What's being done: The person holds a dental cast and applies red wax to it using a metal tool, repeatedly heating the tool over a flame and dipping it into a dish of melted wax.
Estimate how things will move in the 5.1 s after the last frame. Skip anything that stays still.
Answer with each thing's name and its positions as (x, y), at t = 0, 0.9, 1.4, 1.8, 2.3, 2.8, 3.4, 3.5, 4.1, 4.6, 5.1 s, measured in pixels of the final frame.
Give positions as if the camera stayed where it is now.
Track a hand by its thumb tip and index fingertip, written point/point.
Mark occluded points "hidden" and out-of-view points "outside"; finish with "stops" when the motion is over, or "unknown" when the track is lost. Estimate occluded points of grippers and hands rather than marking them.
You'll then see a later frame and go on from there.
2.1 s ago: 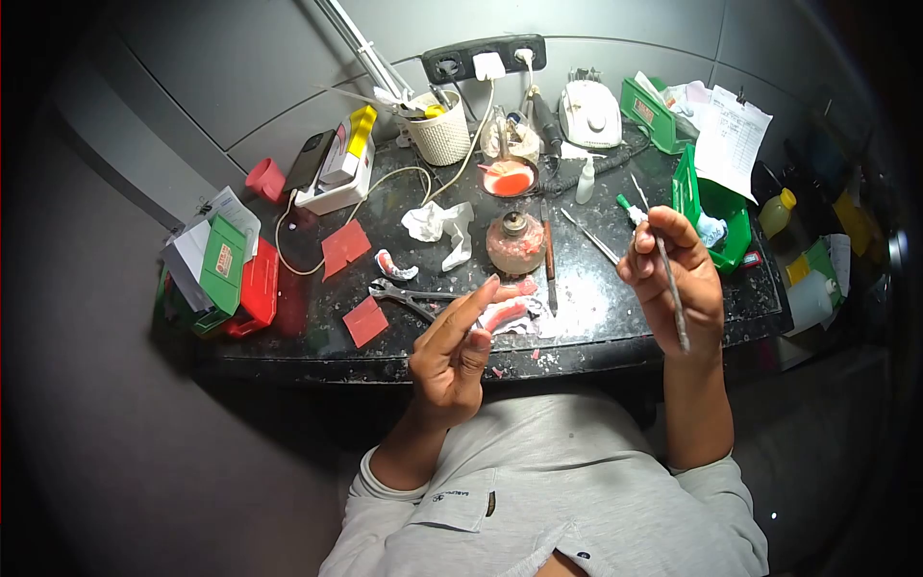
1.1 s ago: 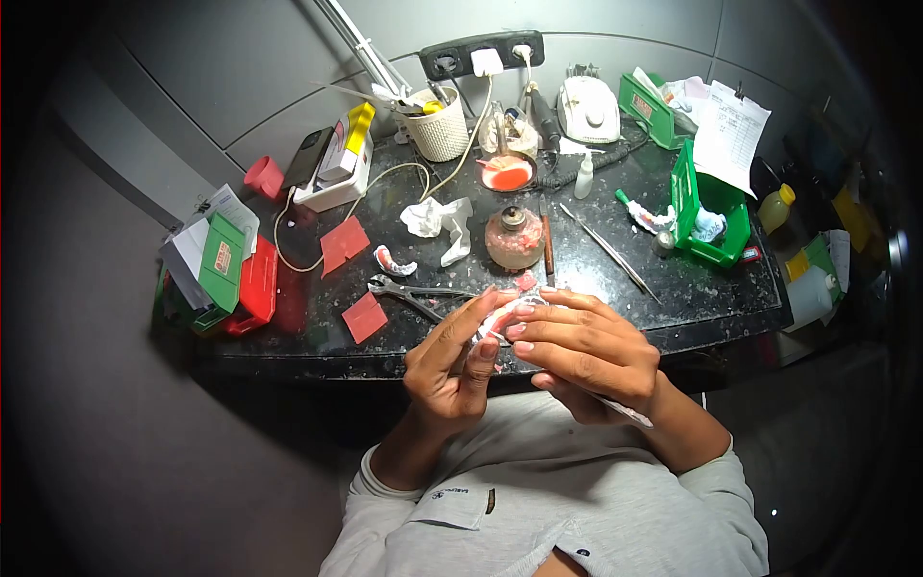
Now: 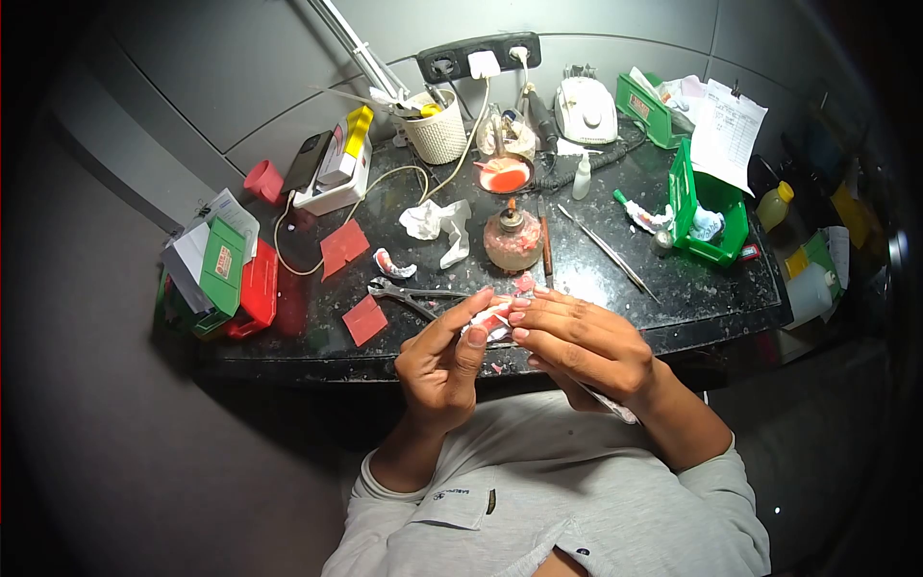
white dental cast with red wax: (493, 319) (495, 318) (496, 317) (499, 314) (500, 315) (505, 314) (520, 334) (523, 334) (531, 334) (530, 331) (529, 324)
metal wax knife: (594, 391) (592, 385) (591, 384) (585, 383) (586, 384) (584, 361) (577, 346) (579, 346) (589, 325) (602, 318) (615, 329)
left hand: (475, 324)/(482, 289) (475, 321)/(481, 289) (477, 320)/(482, 289) (481, 321)/(485, 289) (479, 320)/(483, 289) (487, 314)/(491, 284) (518, 333)/(489, 276) (518, 334)/(493, 280) (516, 332)/(504, 294) (511, 327)/(504, 301) (502, 318)/(512, 303)
right hand: (533, 352)/(524, 327) (537, 351)/(531, 327) (539, 349)/(532, 321) (538, 341)/(531, 319) (541, 341)/(533, 318) (542, 333)/(538, 314) (548, 339)/(541, 316) (554, 335)/(547, 316) (554, 324)/(549, 297) (567, 312)/(571, 294) (570, 313)/(562, 290)

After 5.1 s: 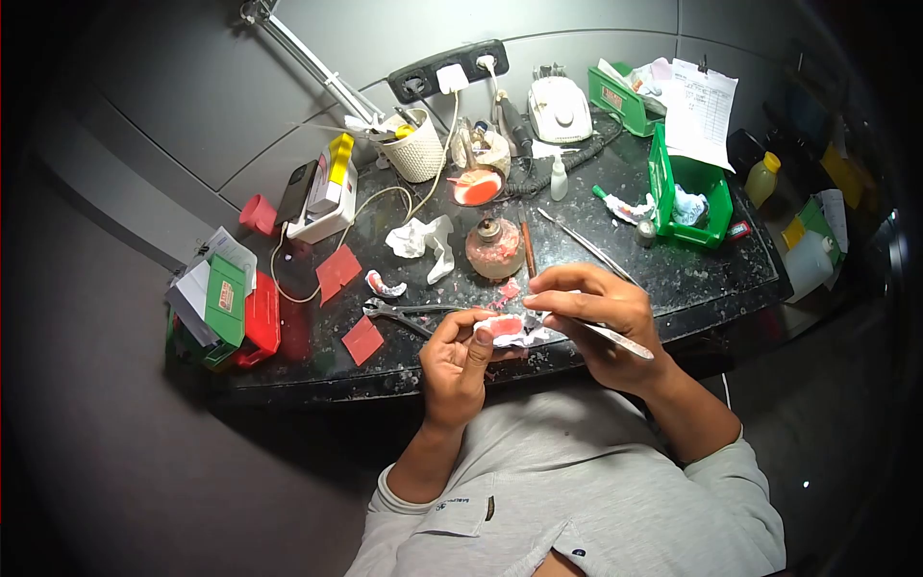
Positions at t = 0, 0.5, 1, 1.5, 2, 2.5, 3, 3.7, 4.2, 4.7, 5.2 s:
white dental cast with red wax: (512, 330) (491, 328) (488, 330) (495, 327) (498, 335) (499, 325) (479, 346) stops
metal wax knife: (591, 327) (572, 356) (567, 367) (572, 336) (581, 332) (573, 339) (576, 357) (561, 366) (561, 371) stops
left hand: (483, 327)/(495, 311) (494, 329)/(480, 309) (491, 329)/(478, 310) (493, 325)/(484, 306) (500, 334)/(493, 310) (486, 326)/(471, 286) (440, 314)/(491, 301) (509, 362)/(494, 324) (497, 347)/(498, 327) (497, 346)/(496, 326) (499, 349)/(485, 322)
right hand: (546, 315)/(533, 294) (531, 338)/(521, 318) (532, 347)/(516, 324) (536, 320)/(529, 302) (542, 312)/(533, 281) (531, 330)/(520, 299) (532, 346)/(515, 323) (527, 361)/(514, 342) stops

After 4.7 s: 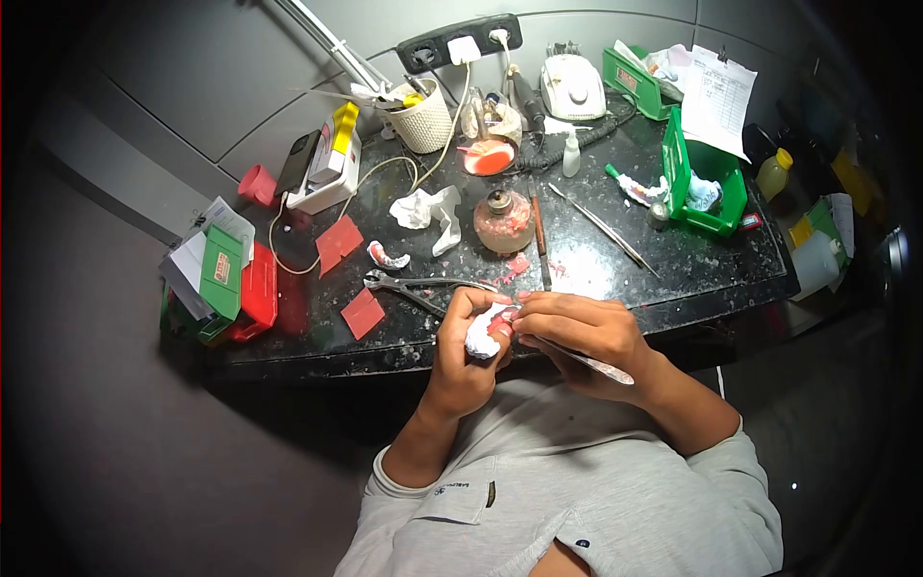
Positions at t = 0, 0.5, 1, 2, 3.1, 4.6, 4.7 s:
left hand: (505, 322)/(505, 301) (507, 326)/(494, 297) (513, 339)/(493, 291) (448, 342)/(494, 289) (411, 299)/(517, 287) (480, 337)/(507, 297) (496, 339)/(511, 299)
right hand: (538, 343)/(526, 319) (534, 338)/(524, 318) (540, 335)/(525, 313) (537, 326)/(533, 308) (535, 319)/(532, 306) (542, 323)/(535, 305) (546, 323)/(536, 306)

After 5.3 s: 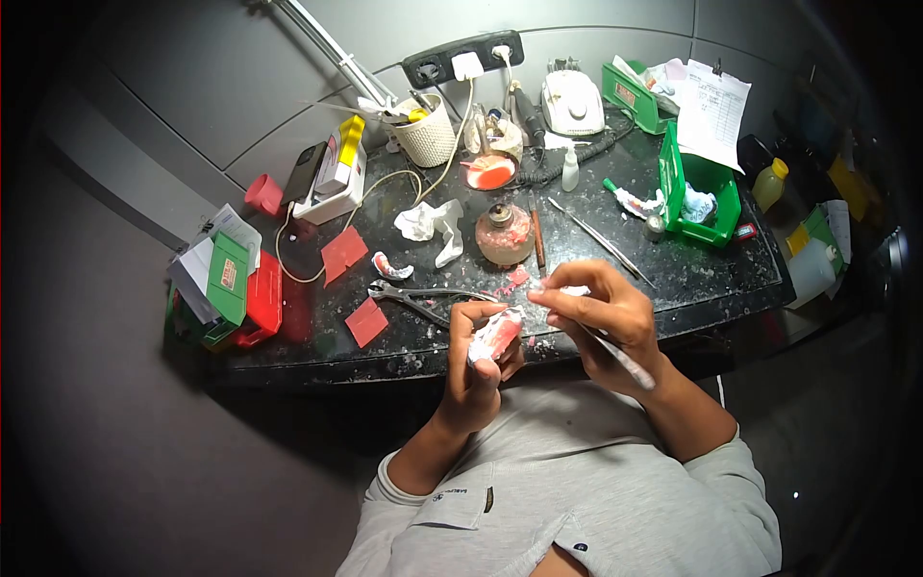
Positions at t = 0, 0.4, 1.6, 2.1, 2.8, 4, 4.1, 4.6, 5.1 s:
white dental cast with red wax: (496, 335) (490, 332) (493, 337) (496, 342) (488, 333) (522, 317) (523, 323) (516, 319) (506, 320)
metal wax knife: (597, 336) (582, 355) (586, 347) (583, 352) (576, 356) (589, 331) (585, 332) (592, 340) (589, 393)
left hand: (480, 369)/(502, 305) (458, 361)/(494, 302) (505, 365)/(497, 307) (524, 383)/(496, 308) (481, 358)/(493, 306) (523, 351)/(500, 267) (527, 352)/(511, 274) (505, 323)/(492, 305) (499, 334)/(484, 324)
right hand: (550, 312)/(538, 287) (537, 338)/(533, 324) (537, 336)/(535, 321) (533, 346)/(527, 329) (539, 333)/(532, 324) (543, 320)/(542, 303) (541, 323)/(538, 303) (541, 327)/(539, 304) (528, 358)/(523, 341)

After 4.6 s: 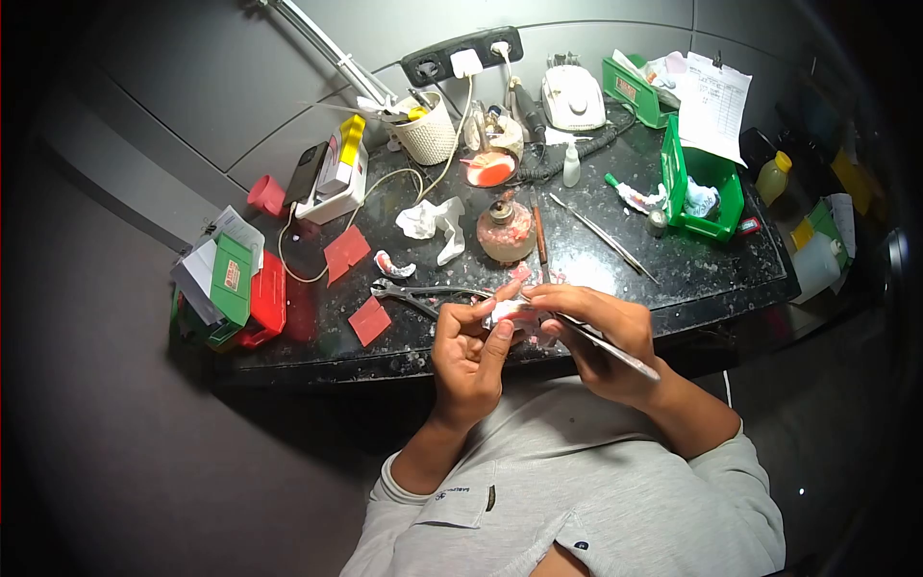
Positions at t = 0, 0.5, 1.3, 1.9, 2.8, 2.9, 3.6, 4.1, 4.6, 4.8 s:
white dental cast with red wax: (516, 316) (506, 318) (507, 318) (504, 321) stops
metal wax knife: (593, 338) (591, 391) (591, 386) (585, 389) (588, 368) (583, 376) stops
left hand: (506, 320)/(493, 302) (500, 331)/(485, 322) stops
right hand: (541, 324)/(539, 301) (529, 355)/(523, 338) (529, 349)/(525, 337) (534, 349)/(525, 328) (537, 333)/(529, 318) (530, 345)/(521, 325) (528, 346)/(526, 328) (529, 341)/(522, 329) stops

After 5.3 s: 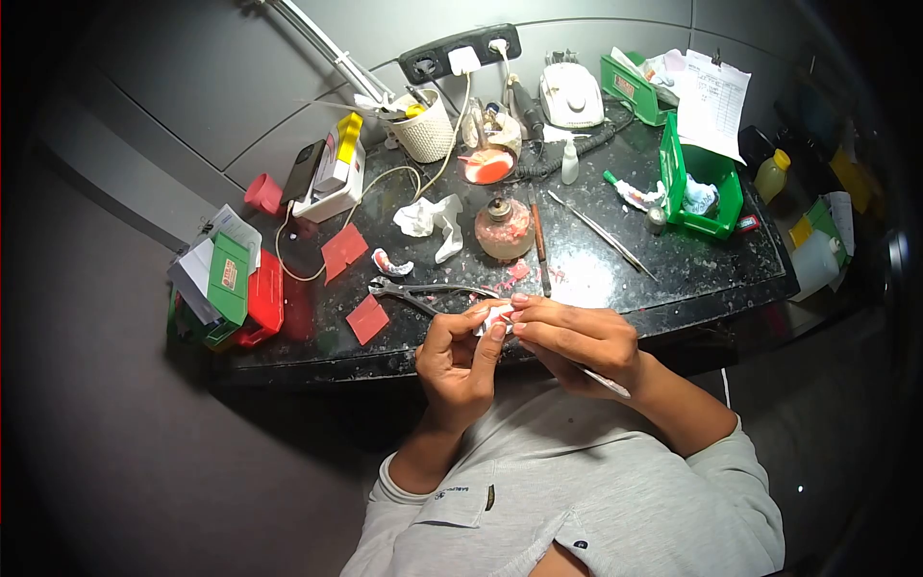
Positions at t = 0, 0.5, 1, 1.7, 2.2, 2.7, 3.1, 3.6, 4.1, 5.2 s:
metal wax knife: (583, 369) (575, 377) (570, 377) (589, 329) (581, 377) (582, 375) (582, 374) (579, 371) (588, 340) (581, 319)
right hand: (530, 334)/(524, 322) (530, 345)/(524, 321) (530, 341)/(528, 319) (547, 302)/(548, 288) (528, 333)/(527, 322) (532, 327)/(530, 319) (535, 327)/(533, 319) (536, 335)/(533, 315) (541, 317)/(546, 295) (544, 299)/(536, 270)

